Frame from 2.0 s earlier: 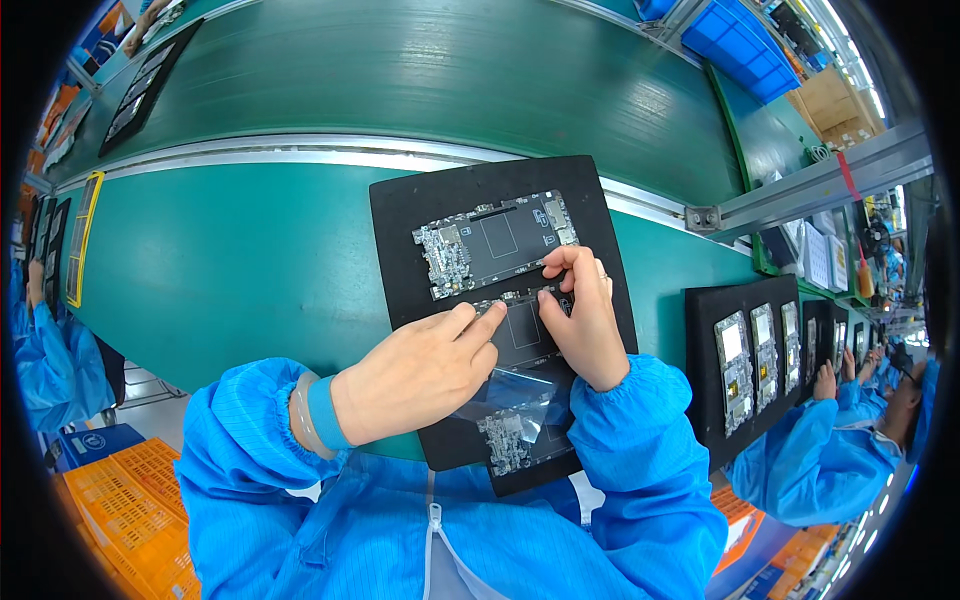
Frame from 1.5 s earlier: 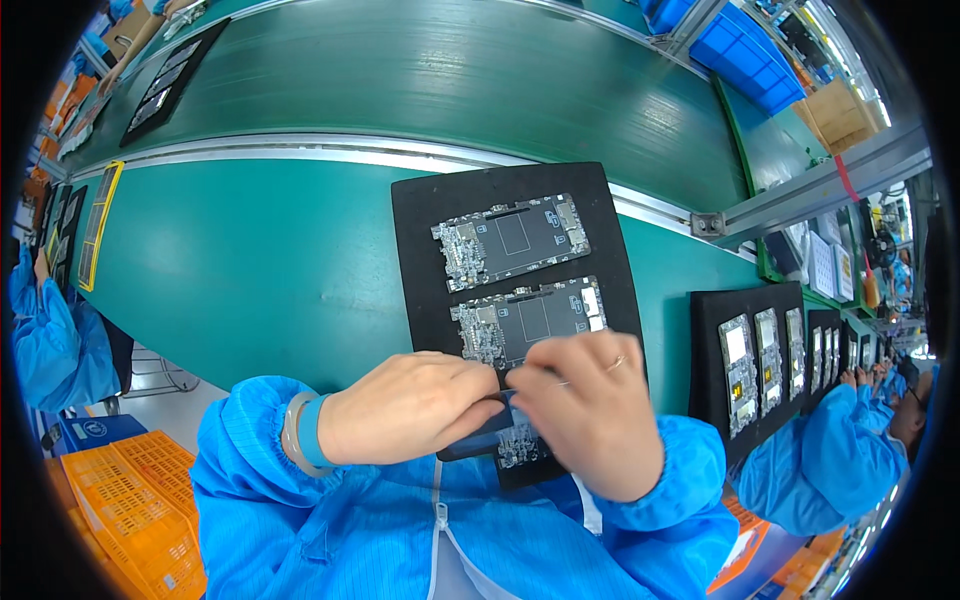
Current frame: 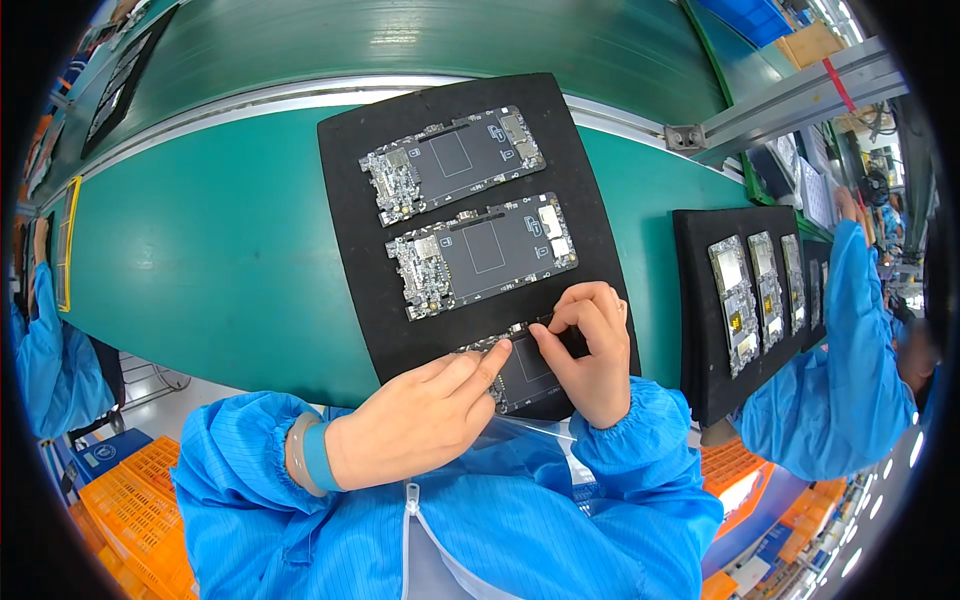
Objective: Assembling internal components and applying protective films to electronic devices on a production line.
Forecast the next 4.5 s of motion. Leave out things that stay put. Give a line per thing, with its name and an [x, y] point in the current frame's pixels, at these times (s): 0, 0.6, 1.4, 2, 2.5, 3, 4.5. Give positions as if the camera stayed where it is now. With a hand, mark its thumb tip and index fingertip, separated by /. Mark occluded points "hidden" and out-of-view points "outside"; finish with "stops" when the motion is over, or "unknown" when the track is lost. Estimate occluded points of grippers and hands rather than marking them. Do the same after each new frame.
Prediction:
clear film sheet with black strips: [518, 447] [520, 445] [446, 270] [320, 134] [324, 144] [314, 145] [85, 315]
circuit board: [451, 162] [451, 162] [451, 162] [458, 120] stops
circuit board: [482, 253] [482, 253] [482, 253] [482, 253] [493, 222] [497, 228] [497, 228]
circuit board: [519, 369] [519, 369] [519, 369] [519, 369] [519, 369] [500, 336] [483, 345]
left hand: [473, 419]/[464, 405] [477, 415]/[469, 400] [362, 273]/[376, 258] [295, 147]/[329, 150] [303, 159]/[335, 163] [291, 158]/[328, 158] [96, 327]/[101, 325]
right hand: [543, 330]/[562, 333] [549, 328]/[567, 301] [554, 205]/[541, 181] [516, 166]/[508, 133] [545, 274]/[541, 255] [538, 390]/[531, 380] [527, 451]/[535, 451]

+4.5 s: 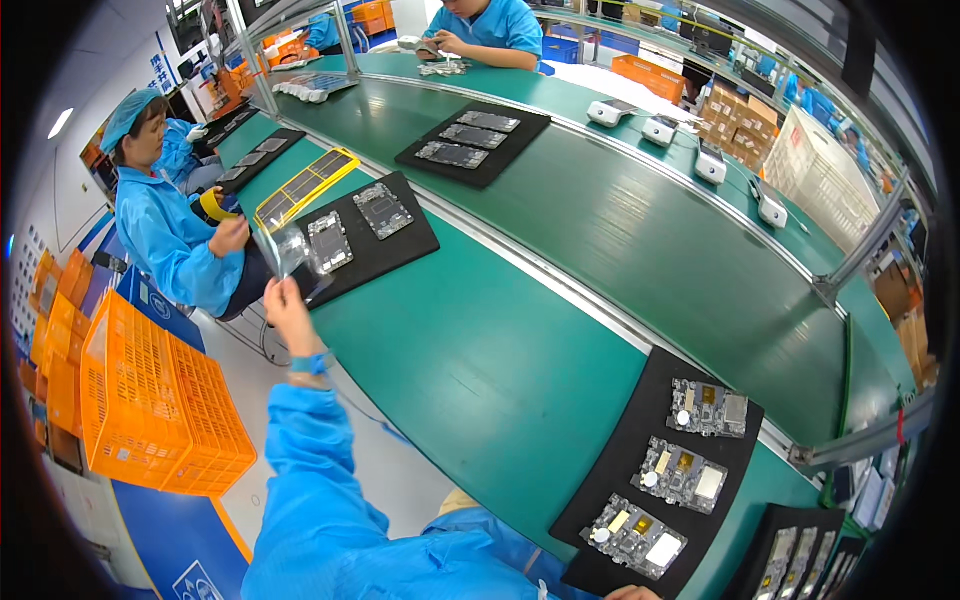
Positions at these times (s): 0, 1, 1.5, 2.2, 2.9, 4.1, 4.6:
clear film sheet with black strips: [288, 258] [439, 492] [513, 516] [636, 535] [639, 538] [679, 448] [672, 452]
black foam tray: [357, 237] [404, 374] [631, 432] [669, 474] stops
circuit board: [382, 210] [404, 296] [660, 317] [700, 407] stops
circuit board: [329, 243] [391, 370] [641, 427] [673, 494] stops
circuit board: hidden [371, 422] [596, 501] [623, 554] stops
left hand: [292, 279]/[295, 280] [415, 504]/[426, 503] [513, 575]/[523, 572] [595, 522]/[600, 515] [627, 536]/[635, 523] [665, 427]/[665, 412] [666, 429]/[665, 413]
right hand: outside [456, 404]/[468, 373] [715, 496]/[733, 433] [730, 553]/[761, 527] [672, 544]/[685, 518] [715, 388]/[738, 364] [714, 392]/[748, 360]

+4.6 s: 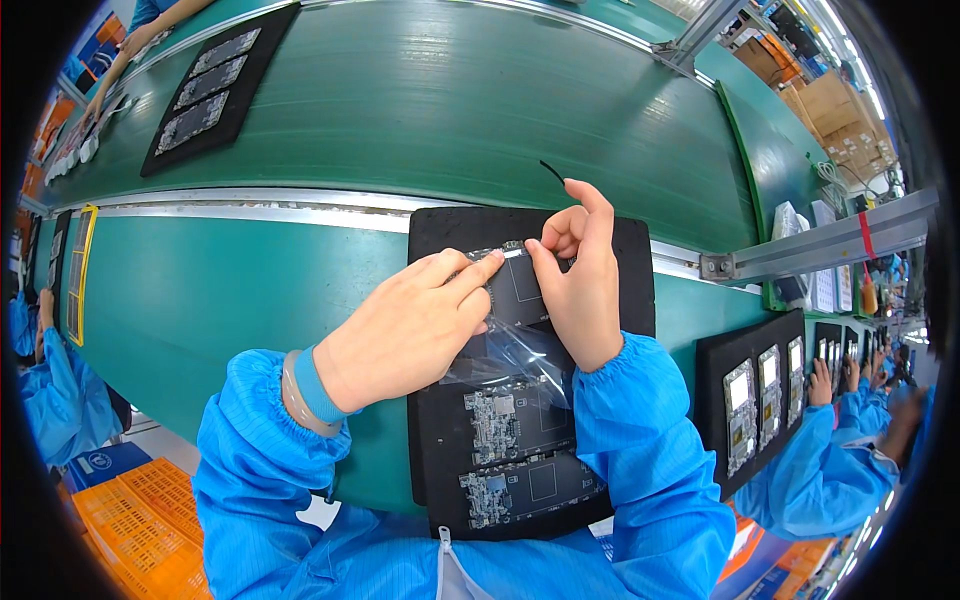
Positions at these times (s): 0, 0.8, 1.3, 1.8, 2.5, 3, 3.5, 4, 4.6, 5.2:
clear film sheet with black strips: [507, 360] [509, 353] [519, 351] [529, 491] [514, 493] [515, 494] [532, 496] [482, 563] [503, 551] [507, 550]
thin black adhesive strip: [554, 171] [557, 160] [596, 151] [542, 379] [532, 391] stops
left hand: [484, 330]/[469, 312] [487, 329]/[471, 309] [486, 322]/[474, 299] [472, 468]/[469, 447] [474, 459]/[472, 444] [475, 463]/[477, 444] [488, 481]/[482, 464] [493, 553]/[473, 535] [475, 536]/[464, 532] [471, 531]/[465, 523]
right hand: [541, 245]/[574, 184] [549, 247]/[581, 177] [577, 228]/[608, 172] [566, 376]/[581, 380] [552, 388]/[571, 396] [555, 389]/[577, 376] [598, 391]/[609, 362] [524, 556]/[517, 555] [545, 468]/[562, 477] [545, 471]/[561, 481]

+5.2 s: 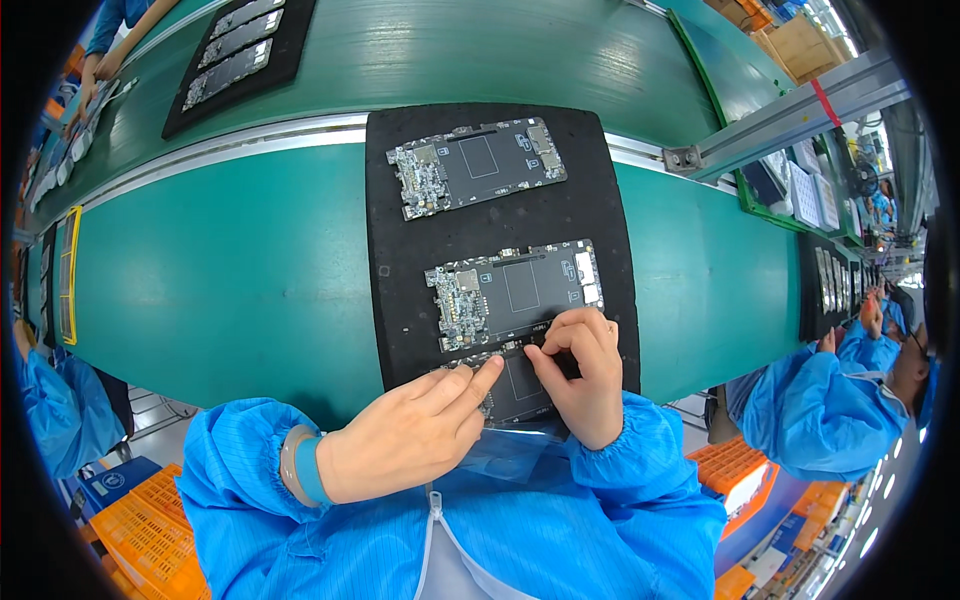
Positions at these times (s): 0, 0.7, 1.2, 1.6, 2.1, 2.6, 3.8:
clear film sheet with black strips: [507, 453] [510, 456] [518, 461] [543, 434] [286, 299] [235, 258] [198, 70]
circuit board: [514, 292] [514, 292] [514, 292] [514, 292] [514, 292] [507, 260] [481, 302]
black foam tray: [240, 57] [240, 57] [240, 57] [240, 57] [240, 57] [240, 57] [307, 27]
left hand: [464, 431]/[456, 418] [462, 434]/[453, 421] [474, 439]/[462, 425] [517, 419]/[516, 395] [275, 326]/[318, 345] [245, 302]/[277, 305] [197, 86]/[217, 86]
right hand: [538, 351]/[555, 354] [538, 352]/[557, 336] [597, 334]/[600, 311] [499, 171]/[482, 112] [535, 222]/[529, 190] [535, 319]/[538, 302] [391, 20]/[414, 19]

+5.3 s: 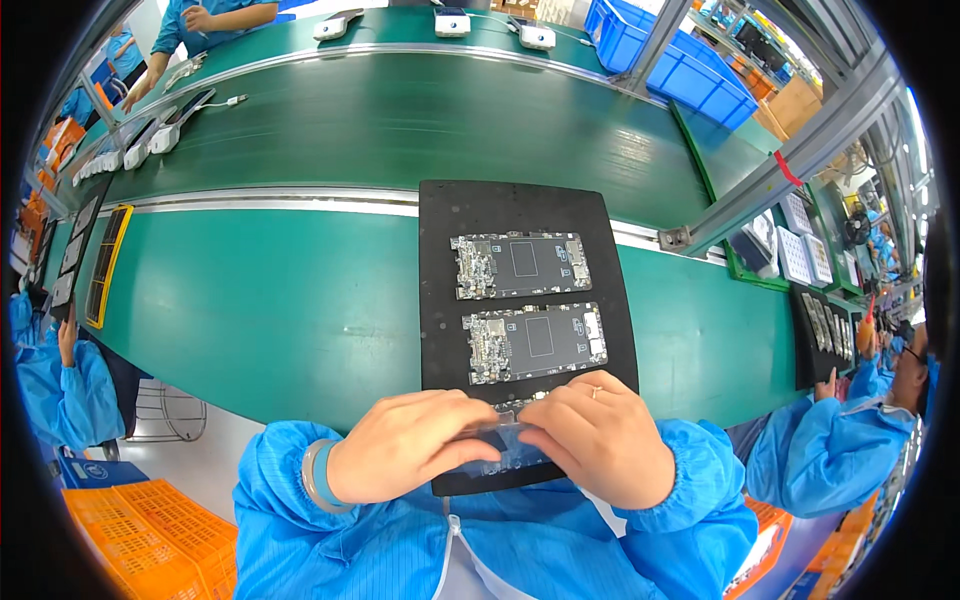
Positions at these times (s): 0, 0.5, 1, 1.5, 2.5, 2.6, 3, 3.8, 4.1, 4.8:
clear film sheet with black strips: [499, 446] [481, 419] [499, 420] [511, 346] [510, 339] [508, 340] [510, 341] [512, 419] stops
thin black adhesive strip: hidden hidden hidden [543, 195] [541, 196] [538, 196] [553, 193] [537, 280] [529, 318] [532, 315]
left hand: [495, 455]/[491, 429] [485, 428]/[477, 414] [487, 419]/[478, 409] [490, 310]/[481, 290] [491, 298]/[479, 276] [491, 298]/[479, 276] [493, 296]/[481, 274] [478, 379]/[477, 355] [486, 390]/[488, 354] [491, 379]/[490, 353]
right hand: [539, 453]/[536, 419] [523, 434]/[508, 405] [553, 409]/[544, 391] [540, 231]/[560, 201] [542, 241]/[557, 202] [540, 242]/[555, 202] [538, 244]/[564, 199] [568, 269]/[583, 268] [548, 312]/[565, 316] [548, 315]/[565, 317]

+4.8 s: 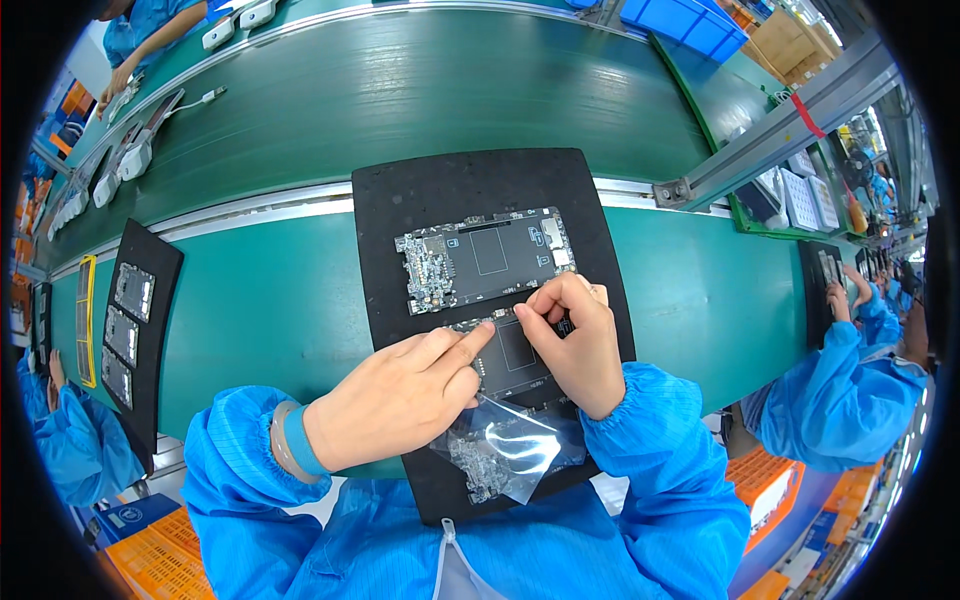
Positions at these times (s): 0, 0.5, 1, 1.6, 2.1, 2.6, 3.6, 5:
clear film sheet with black strips: [502, 442] [505, 446] [516, 438] [492, 481] [536, 532] [533, 512] [528, 514] [507, 336]
thin black adhesive strip: hidden hidden hidden hidden [576, 409] [525, 417] stops
left hand: [468, 402]/[461, 375] [472, 401]/[455, 380] [478, 399]/[464, 376] [485, 474]/[459, 457] [490, 517]/[472, 498] [484, 495]/[476, 476] [487, 498]/[470, 485] [469, 292]/[448, 271]
right hand: [527, 314]/[546, 318] [536, 314]/[550, 311] [565, 349]/[544, 308] [539, 461]/[525, 432] [577, 433]/[598, 420] [549, 409]/[566, 414] [553, 412]/[570, 411] [551, 254]/[511, 221]

